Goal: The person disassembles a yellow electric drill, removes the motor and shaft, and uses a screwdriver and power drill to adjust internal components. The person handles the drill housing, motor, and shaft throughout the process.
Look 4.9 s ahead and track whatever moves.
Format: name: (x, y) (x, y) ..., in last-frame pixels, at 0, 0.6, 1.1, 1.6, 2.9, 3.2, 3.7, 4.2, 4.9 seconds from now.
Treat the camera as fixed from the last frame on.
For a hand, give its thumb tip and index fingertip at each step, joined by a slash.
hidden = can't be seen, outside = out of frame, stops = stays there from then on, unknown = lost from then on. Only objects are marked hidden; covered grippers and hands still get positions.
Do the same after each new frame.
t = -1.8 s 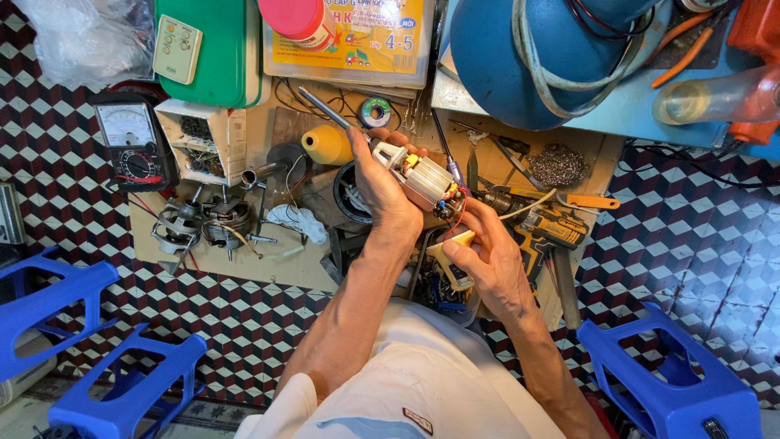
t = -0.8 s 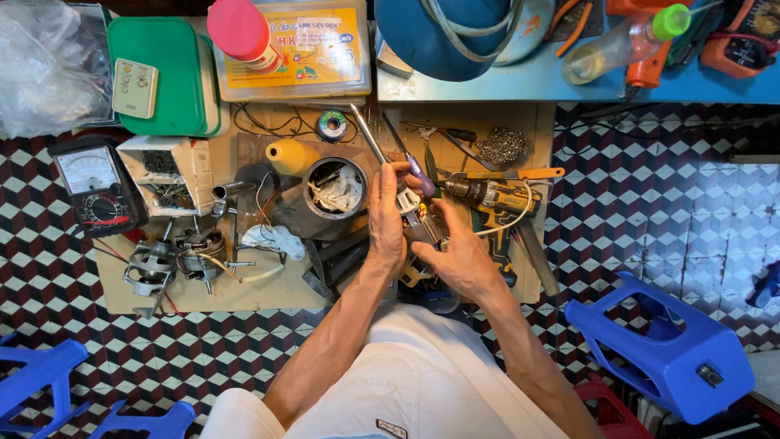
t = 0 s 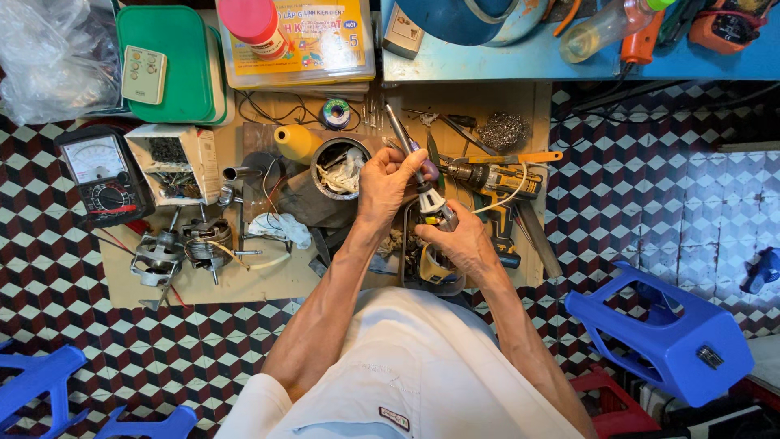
electric motor with long metal shaft: (435, 209) (438, 211) (443, 211) (441, 212) (449, 224) (430, 225) (407, 187) (415, 185) (431, 214)
yellow plastic housing with cord: (436, 268) (434, 264) (435, 265) (438, 266) (426, 268) (424, 266) (405, 257) (413, 255) (442, 273)
left hand: (419, 152)/(415, 159) (421, 136)/(425, 143) (425, 142)/(422, 149) (424, 139)/(417, 150) (461, 184)/(455, 175) (374, 97)/(403, 116) (323, 43)/(355, 74) (340, 48)/(365, 81) (376, 148)/(389, 147)
right hand: (418, 230)/(431, 213) (420, 233)/(436, 215) (424, 230)/(438, 212) (425, 233)/(438, 216) (424, 241)/(437, 210) (411, 243)/(424, 216) (387, 212)/(409, 200) (396, 211)/(411, 206) (414, 237)/(428, 216)

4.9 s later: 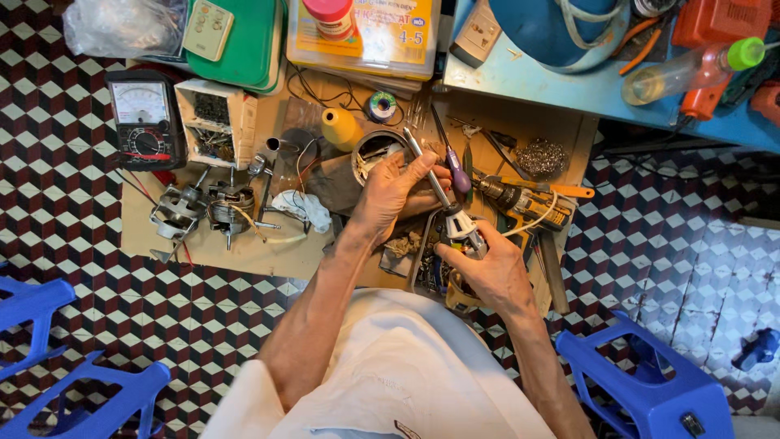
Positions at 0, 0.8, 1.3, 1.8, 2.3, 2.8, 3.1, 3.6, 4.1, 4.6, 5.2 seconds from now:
electric motor with long metal shaft: (463, 232) (471, 251) (491, 259) (497, 268) (473, 297) (432, 172) (425, 162) (424, 172) (421, 183) (419, 183) (410, 184)
yellow plastic housing with cord: (461, 293) (451, 290) (479, 311) (479, 305) (462, 221) (444, 138) (431, 128) (423, 139) stops
yellow and black cordless drill: (537, 207) (537, 207) (537, 207) (537, 207) (537, 207) (537, 207) (521, 215) (531, 217) (579, 267) (541, 297) (503, 285)
left hand: (425, 157)/(435, 159) (448, 194)/(457, 184) (480, 225)/(482, 219) (491, 256)/(497, 232) (456, 281)/(472, 282) (411, 164)/(443, 189) (412, 152)/(442, 169) (415, 161)/(439, 175) (412, 179)/(428, 185) (415, 175)/(432, 186) (402, 167)/(418, 181)
right hand: (442, 251)/(457, 234) (447, 264)/(461, 238) (469, 285)/(482, 255) (471, 284)/(490, 239) (479, 290)/(466, 276) (522, 186)/(545, 139) (503, 250)/(528, 246) (508, 250)/(528, 246) (540, 293)/(550, 287) (500, 300)/(506, 290) (467, 298)/(476, 284)

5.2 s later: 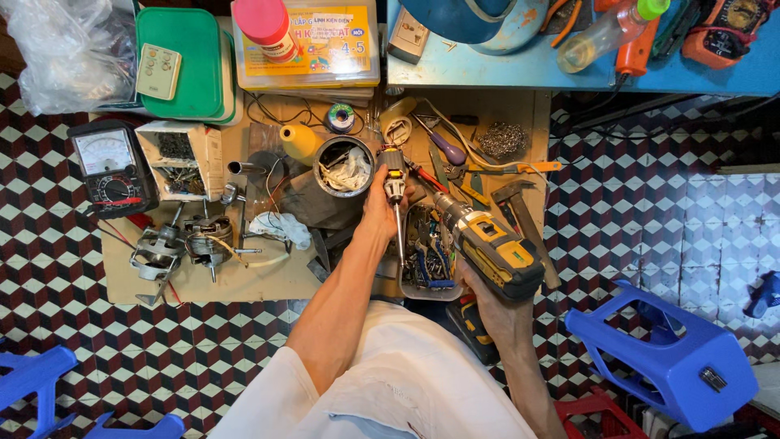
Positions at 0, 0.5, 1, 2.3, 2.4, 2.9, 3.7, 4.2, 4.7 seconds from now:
electric motor with long metal shaft: (394, 178) (395, 174) (389, 188) (391, 191) (390, 193) (391, 192) (388, 195) (390, 200) (390, 204)
yellow and black cordless drill: (496, 251) (488, 260) (481, 254) (463, 237) (462, 238) (455, 239) (439, 271) (454, 297) (445, 293)
left hand: (382, 163)/(401, 174) (387, 153)/(406, 166) (375, 175)/(395, 171) (376, 174)/(396, 172) (376, 174)/(395, 175) (375, 174)/(399, 176) (371, 185)/(402, 186) (375, 188)/(402, 193) (375, 178)/(399, 192)
right hand: (463, 269)/(469, 255) (456, 274)/(465, 256) (449, 270)/(458, 252) (445, 264)/(435, 244) (436, 261)/(443, 241) (425, 260)/(431, 237) (429, 280)/(441, 236) (434, 278)/(440, 253) (442, 294)/(449, 268)

